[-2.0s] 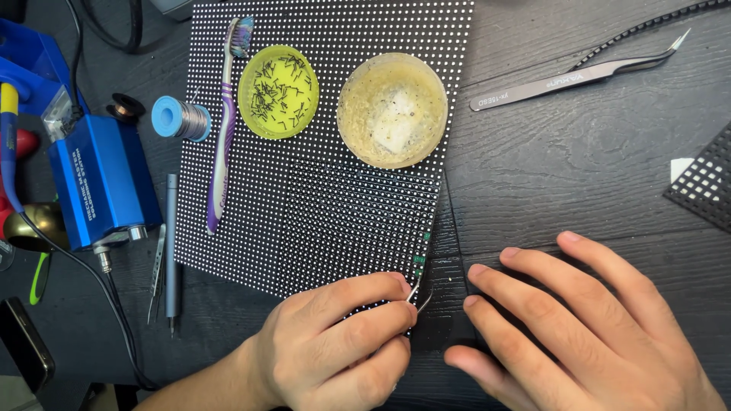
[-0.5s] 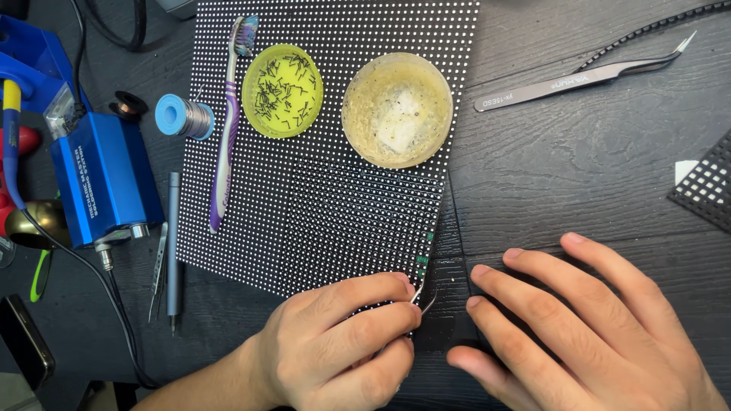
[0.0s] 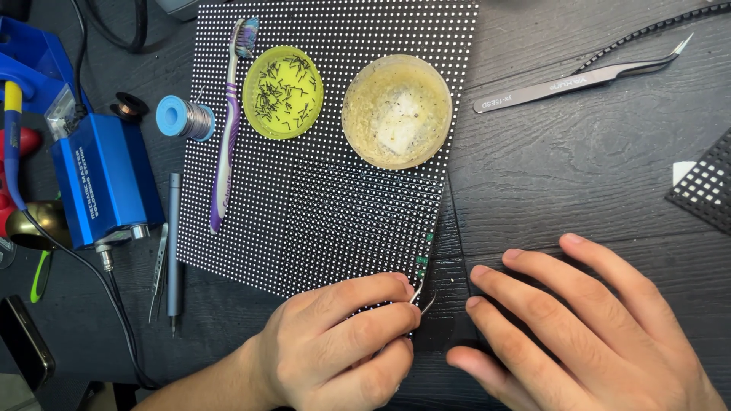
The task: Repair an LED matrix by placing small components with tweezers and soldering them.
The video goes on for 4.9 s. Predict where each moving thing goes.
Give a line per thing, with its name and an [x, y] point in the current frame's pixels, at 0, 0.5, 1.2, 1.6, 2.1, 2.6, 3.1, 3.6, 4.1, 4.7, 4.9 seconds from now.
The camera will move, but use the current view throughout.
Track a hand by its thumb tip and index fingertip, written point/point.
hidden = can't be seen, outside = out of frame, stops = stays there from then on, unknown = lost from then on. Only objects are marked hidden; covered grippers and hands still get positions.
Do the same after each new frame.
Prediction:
silver curved tweezers with perforated handle: [416, 299] [434, 337] [345, 387] [345, 381] [344, 381] [343, 382] [431, 399] [343, 372] [343, 364] [331, 365] [299, 351]
left hand: [405, 347]/[397, 350] [420, 371]/[416, 372] [385, 336]/[372, 355] [391, 338]/[377, 346] [391, 338]/[377, 346] [389, 344]/[378, 347] outside [387, 342]/[374, 342] [381, 322]/[367, 342] [372, 322]/[357, 343] [347, 321]/[327, 320]
right hand: [440, 345]/[476, 302] [447, 340]/[461, 290] [455, 350]/[505, 356] [462, 339]/[491, 332] [456, 343]/[488, 331] [454, 343]/[485, 327] [466, 374]/[474, 352] [459, 343]/[483, 342] [451, 351]/[482, 335] [447, 352]/[478, 338] [433, 361]/[460, 344]

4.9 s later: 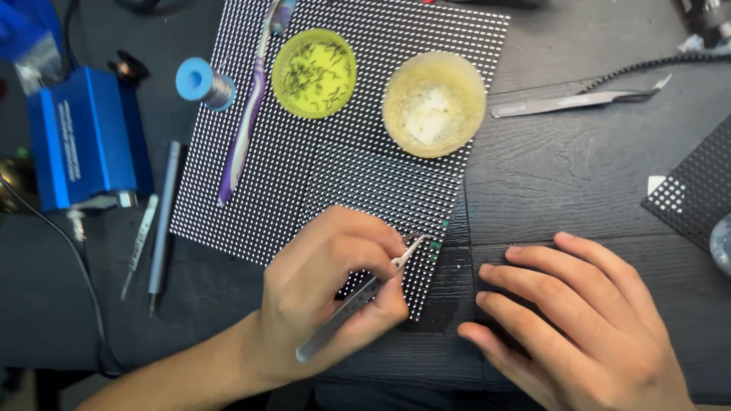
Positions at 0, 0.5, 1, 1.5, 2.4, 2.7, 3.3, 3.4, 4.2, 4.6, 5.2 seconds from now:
silver curved tweezers with perforated handle: [358, 300] [338, 296] [338, 291] [336, 296] [322, 310] [324, 310] [333, 295] [335, 293] [403, 327] [260, 263] [269, 152]
translucent beige plastic cup: [433, 104] [433, 104] [433, 104] [433, 104] [433, 104] [433, 104] [433, 104] [433, 104] [433, 104] [433, 104] [447, 94]
left hand: [401, 275]/[389, 271] [341, 282]/[330, 277] [331, 276]/[324, 271] [328, 271]/[326, 270] [325, 273]/[324, 273] [324, 274]/[326, 272] [327, 266]/[316, 268] [329, 272]/[321, 269] [361, 327]/[365, 351] [241, 321]/[218, 290] [245, 185]/[227, 191]
right hand: [462, 323]/[489, 307] [401, 356]/[412, 291] [395, 349]/[405, 280] [397, 347]/[411, 280] [395, 339]/[408, 277] [395, 339]/[409, 277] [396, 342]/[410, 279] [395, 342]/[409, 279] [438, 310]/[432, 289] [422, 306]/[477, 297] [370, 198]/[396, 39]

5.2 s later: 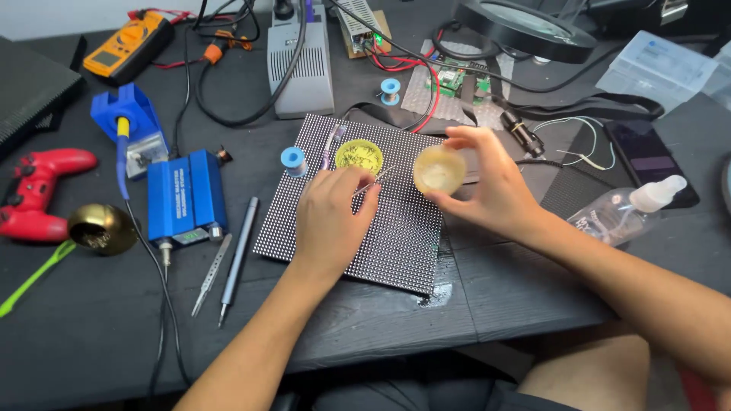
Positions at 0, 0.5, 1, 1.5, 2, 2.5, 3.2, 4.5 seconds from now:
black ESD curved tweezers: [485, 177] [485, 177] [489, 177] [499, 165] [425, 210] [416, 242] [449, 251] [466, 258]
translucent beige plastic cup: [440, 171] [482, 282] [494, 277] [491, 277] [473, 261] [471, 260] [468, 257] [469, 251]
left hand: [375, 188]/[369, 189] [385, 186]/[381, 184] [496, 183]/[485, 170] [507, 160]/[512, 153] [429, 158]/[427, 152] [407, 220]/[428, 216] [478, 218]/[465, 209] [474, 213]/[473, 218]
right hand: [429, 196]/[450, 132] [504, 307]/[490, 245] [528, 292]/[508, 230] [522, 282]/[496, 230] [486, 263]/[473, 206] [478, 265]/[470, 206] [476, 256]/[470, 199] [473, 243]/[473, 199]

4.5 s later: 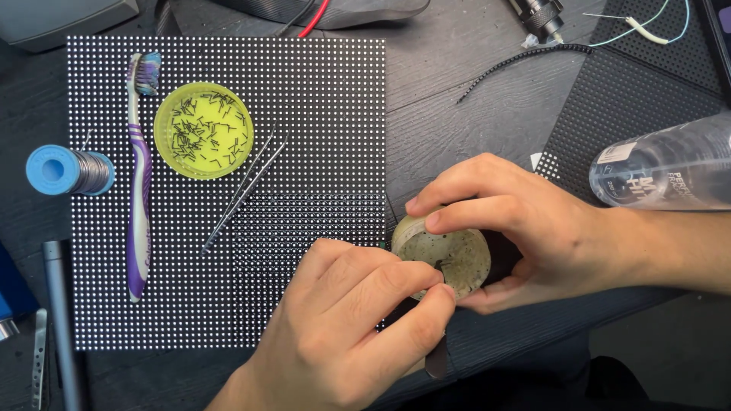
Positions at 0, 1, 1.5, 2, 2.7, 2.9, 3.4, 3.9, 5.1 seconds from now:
black ESD curved tweezers: [435, 331] [436, 331] [441, 330] [441, 331] [438, 329] [435, 331] [386, 290] [316, 258] [400, 275]
translucent beige plastic cup: [441, 256] [441, 256] [443, 257] [443, 255] [442, 256] [443, 256] [445, 251] [452, 214] [449, 204]
left hand: [442, 307]/[442, 301] [453, 314]/[445, 302] [456, 315]/[447, 300] [454, 309]/[447, 301] [454, 316]/[444, 301] [450, 320]/[443, 299] [387, 287]/[395, 277] [343, 275]/[343, 284] [394, 289]/[429, 252]
right hand: [446, 296]/[438, 225] [446, 299]/[438, 226] [446, 295]/[441, 227] [450, 296]/[441, 228] [451, 299]/[438, 227] [448, 299]/[441, 227] [447, 305]/[438, 219] [448, 273]/[430, 180] [445, 315]/[450, 294]

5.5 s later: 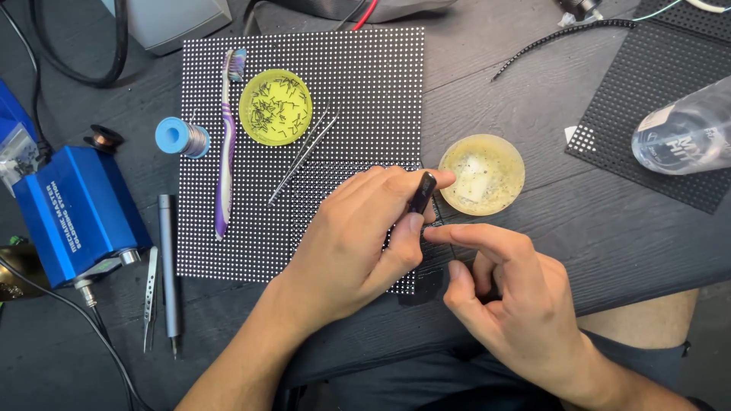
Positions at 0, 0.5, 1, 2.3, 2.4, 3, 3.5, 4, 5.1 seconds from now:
black ESD curved tweezers: [419, 202] [419, 200] [398, 186] [360, 187] [357, 190] [338, 210] stops
left hand: [416, 214]/[446, 178] [409, 212]/[447, 177] [396, 198]/[420, 166] [369, 206]/[349, 202] [357, 211]/[339, 202] outside unknown
right hand: [455, 263]/[456, 232] [450, 264]/[443, 233] [448, 265]/[428, 238] [445, 311]/[455, 304] [450, 320]/[458, 308] [448, 365]/[450, 333] [441, 386]/[440, 354] outside outside

